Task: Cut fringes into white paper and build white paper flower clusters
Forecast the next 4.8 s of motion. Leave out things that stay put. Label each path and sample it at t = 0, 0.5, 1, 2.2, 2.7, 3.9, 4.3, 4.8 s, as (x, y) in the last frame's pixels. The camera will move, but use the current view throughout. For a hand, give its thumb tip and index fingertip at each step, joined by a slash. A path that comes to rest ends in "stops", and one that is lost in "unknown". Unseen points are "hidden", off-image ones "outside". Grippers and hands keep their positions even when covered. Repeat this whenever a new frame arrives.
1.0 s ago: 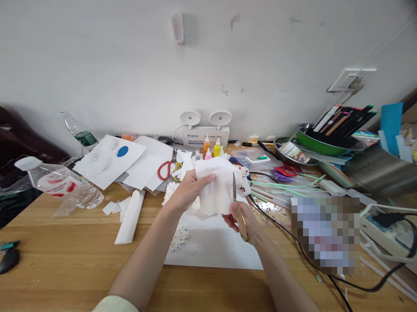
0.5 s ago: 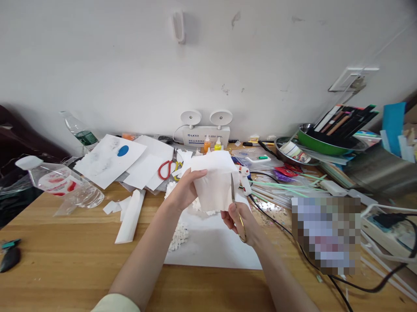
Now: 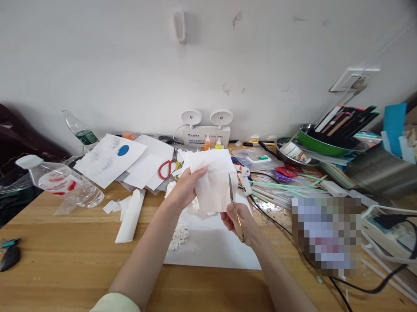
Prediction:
white tissue paper sheet: (213, 182) (212, 180) (213, 183) (217, 187) (216, 186) (219, 191) (219, 190) (221, 197)
gold-handled scissors: (235, 209) (233, 206) (234, 208) (237, 205) (236, 204) (239, 204) (237, 203) (242, 203)
left hand: (208, 167)/(211, 163) (208, 165)/(211, 162) (209, 166)/(214, 165) (216, 172)/(221, 170) (215, 171)/(219, 168) (220, 176)/(224, 176) (218, 173)/(223, 177) (221, 178)/(228, 179)
right hand: (228, 204)/(223, 221) (224, 203)/(224, 221) (228, 203)/(224, 222) (231, 200)/(233, 223) (228, 201)/(232, 223) (231, 199)/(232, 219) (229, 199)/(229, 220) (235, 199)/(235, 223)

